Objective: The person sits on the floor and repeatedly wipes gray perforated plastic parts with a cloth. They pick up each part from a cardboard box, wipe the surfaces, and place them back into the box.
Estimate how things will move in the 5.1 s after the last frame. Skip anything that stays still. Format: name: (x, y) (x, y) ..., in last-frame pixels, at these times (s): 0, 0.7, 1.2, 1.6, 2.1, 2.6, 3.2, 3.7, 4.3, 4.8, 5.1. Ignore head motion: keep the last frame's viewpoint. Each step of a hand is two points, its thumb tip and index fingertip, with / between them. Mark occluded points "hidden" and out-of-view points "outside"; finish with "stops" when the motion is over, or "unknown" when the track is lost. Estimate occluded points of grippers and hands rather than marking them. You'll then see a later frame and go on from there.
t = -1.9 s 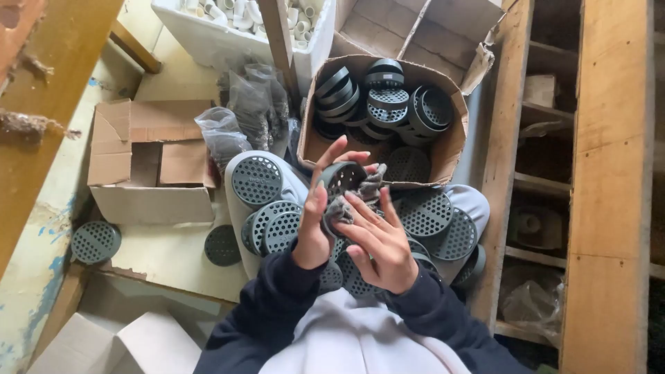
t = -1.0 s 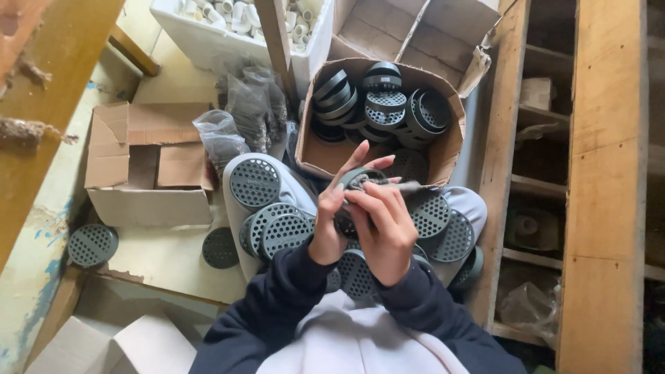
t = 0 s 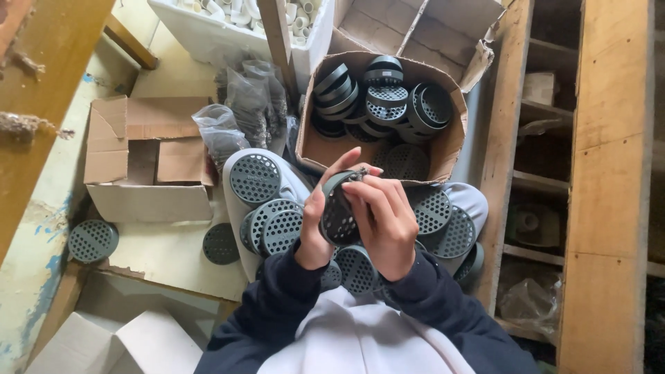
gray wiping cloth: (355, 182) (382, 212) (368, 156) (368, 169) (351, 176) (341, 231) (404, 213) (463, 197) (430, 171) (417, 160) (431, 163)
gray perforated plastic disc: (340, 208) (354, 215) (352, 188) (342, 186) (324, 190) (317, 193) (342, 271) (332, 271) stops
gray perforated plastic disc: (406, 163) (406, 163) (406, 163) (406, 163) (406, 163) (406, 163) (406, 163) (406, 163) (399, 152) (394, 144) (407, 120)
left hand: (315, 195)/(354, 151) (320, 203)/(332, 205) (345, 199)/(359, 199) (321, 200)/(335, 215) (296, 206)/(308, 218) (278, 201)/(289, 184) (329, 272)/(327, 255) (360, 184)/(361, 164) (384, 171)/(385, 171) (386, 134)/(385, 133) (411, 94)/(396, 97)
right hand: (351, 189)/(345, 184) (380, 250)/(379, 215) (368, 172)/(373, 152) (371, 184)/(370, 176) (353, 194)/(349, 184) (366, 202)/(353, 194) (365, 269)/(361, 253) (538, 149)/(501, 178) (385, 174)/(393, 174) (399, 134)/(402, 139) (418, 120)/(411, 119)

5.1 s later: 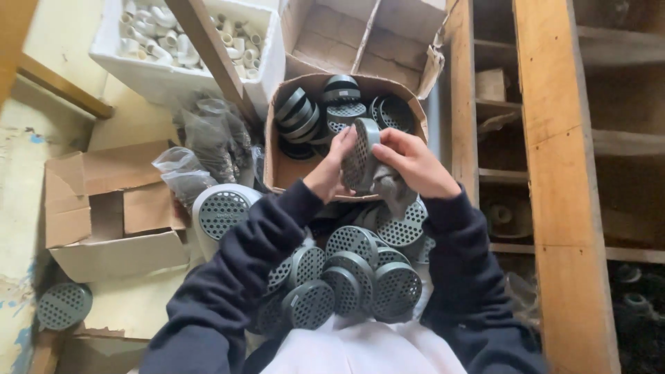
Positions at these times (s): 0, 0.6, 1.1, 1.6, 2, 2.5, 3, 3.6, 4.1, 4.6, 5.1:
gray wiping cloth: (393, 190) (393, 259) (321, 252) (362, 217) (329, 247) (335, 264) (351, 215) (326, 237) (327, 270) (318, 256) (316, 233)
gray perforated plastic disc: (359, 156) (320, 237) (331, 249) (335, 249) (319, 271) (327, 257) (325, 254) (309, 232) (287, 252) (293, 256) (285, 250)
left hand: (361, 127)/(351, 125) (338, 265)/(335, 180) (337, 292)/(348, 235) (328, 267)/(337, 222) (307, 257)/(334, 241) (291, 261)/(306, 251) (330, 241)/(332, 229) (282, 249)/(247, 211) (265, 245)/(239, 183) (275, 261)/(272, 180) (259, 262)/(267, 173)
right hand: (373, 150)/(366, 149) (446, 214)/(402, 218) (346, 269)/(321, 252) (373, 214)/(367, 197) (347, 249)/(332, 234) (353, 242)/(352, 220) (357, 238)/(360, 205) (352, 230)/(360, 216) (329, 242)/(312, 210) (331, 257)/(313, 210) (325, 263)/(309, 232)

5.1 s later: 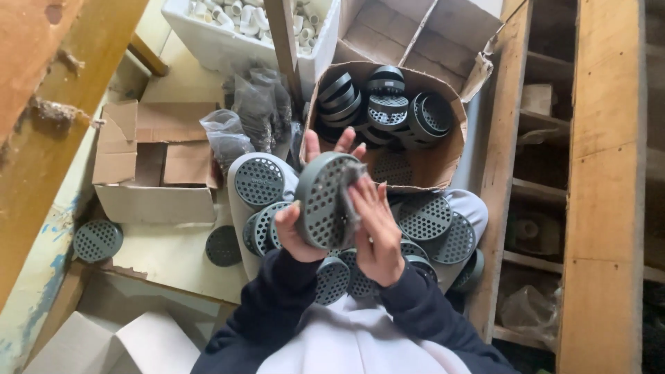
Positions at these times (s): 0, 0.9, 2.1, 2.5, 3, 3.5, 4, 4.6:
gray wiping cloth: (352, 197) (373, 170) (386, 201) (400, 173) (342, 194) (338, 195) (333, 196) (327, 188)
gray perforated plastic disc: (327, 201) (350, 193) (331, 178) (346, 203) (347, 204) (353, 204) (346, 204) (340, 192)
left hand: (297, 212)/(313, 137) (327, 219)/(359, 221) (287, 169)/(333, 143) (299, 175)/(351, 157) (313, 194)/(337, 149) (316, 187)/(350, 152) (307, 183)/(340, 154) (307, 178)/(340, 151)
right hand: (356, 228)/(346, 195) (374, 202)/(387, 159) (350, 224)/(338, 214) (404, 163)/(413, 160) (353, 196)/(339, 189) (344, 200)/(333, 200) (336, 202)/(321, 203) (333, 207)/(317, 209)

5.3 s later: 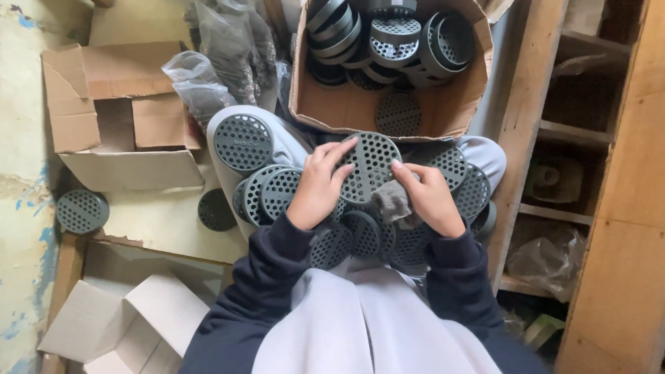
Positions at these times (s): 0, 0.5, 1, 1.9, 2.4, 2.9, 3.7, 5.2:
gray wiping cloth: (393, 203) (414, 183) (402, 138) (462, 69) (390, 145) (382, 143) (407, 145) (338, 155)
gray perforated plastic disc: (368, 167) (372, 163) (368, 148) (368, 148) hidden hidden hidden hidden
gray perforated plastic disc: (398, 114) (398, 114) (386, 130) (410, 54) (363, 142) (359, 176) (362, 165) (322, 157)
left hand: (351, 163)/(356, 136) (363, 173)/(362, 156) (378, 123)/(376, 127) (407, 61)/(402, 57) (388, 164)/(395, 141) (372, 172)/(383, 155) (353, 204)/(346, 150) (281, 162)/(282, 96)
right hand: (396, 164)/(390, 176) (419, 150)/(412, 149) (405, 119)/(410, 120) (498, 13)/(473, 34) (432, 89)/(379, 102) (402, 97)/(377, 127) (407, 161)/(401, 124) (349, 157)/(337, 159)

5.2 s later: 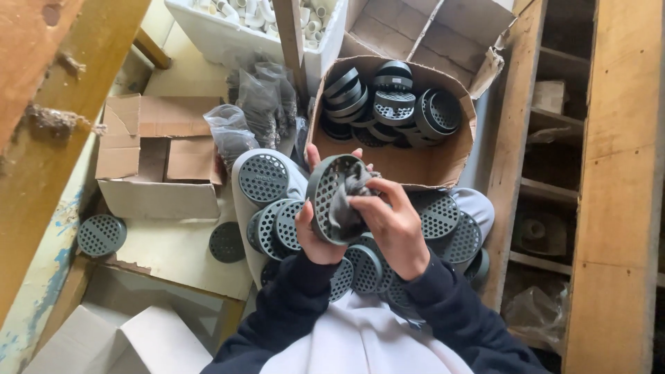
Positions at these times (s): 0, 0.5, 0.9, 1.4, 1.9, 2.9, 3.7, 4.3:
gray wiping cloth: (351, 197) (358, 200) (344, 210) (361, 194) (379, 176) (409, 149) (404, 163) (381, 186)
gray perforated plastic disc: (338, 198) (341, 203) (333, 196) (342, 192) (370, 171) (382, 138) (381, 170) (372, 179)
left hand: (303, 200)/(306, 148) (307, 203)/(320, 149) (294, 190)/(307, 144) (300, 181)/(323, 137) (330, 148)/(362, 117) (347, 156)/(367, 146) (351, 173)/(373, 186) (319, 168)/(343, 162)
right hand: (360, 199)/(351, 200) (367, 207)/(359, 209) (350, 217)/(340, 217) (364, 208)/(354, 203) (392, 184)/(380, 178) (386, 171)/(372, 164) (381, 185)/(370, 172) (361, 220)/(345, 214)

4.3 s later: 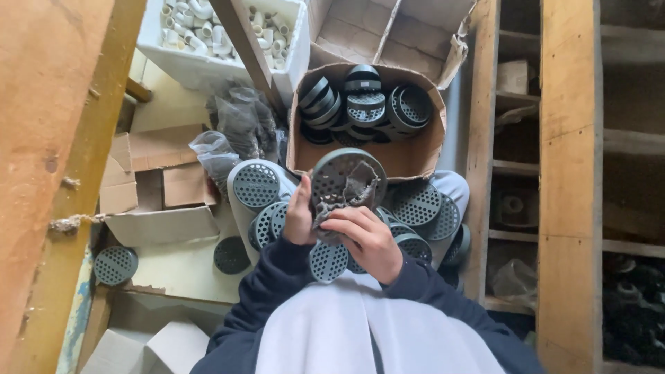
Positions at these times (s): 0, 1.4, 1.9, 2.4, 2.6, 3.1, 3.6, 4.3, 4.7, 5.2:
gray wiping cloth: (351, 194) (457, 158) (439, 160) (417, 162) (437, 164) (366, 169) (370, 146) (371, 157) (387, 180) (373, 189)
gray perforated plastic disc: (347, 185) (441, 255) hidden hidden hidden hidden hidden hidden hidden hidden
gray perforated plastic disc: (414, 104) (414, 104) (416, 104) (405, 116) (384, 131) (359, 177) (353, 171) (351, 180) (367, 189) (356, 169)
left hand: (300, 180)/(321, 171) (375, 160)/(373, 145) (401, 134)/(393, 118) (415, 103)/(404, 81) (387, 120)/(395, 89) (367, 159)/(384, 162) (353, 168)/(361, 152) (372, 183)/(355, 147) (384, 189)/(380, 171) (324, 168)/(340, 155)
right hand: (338, 226)/(322, 224) (452, 143)/(456, 140) (409, 119)/(410, 118) (415, 136)/(412, 130) (485, 147)/(459, 144) (384, 184)/(364, 163) (376, 157)/(372, 142) (366, 184)/(371, 159) (378, 201)/(400, 171) (373, 188)/(387, 171)

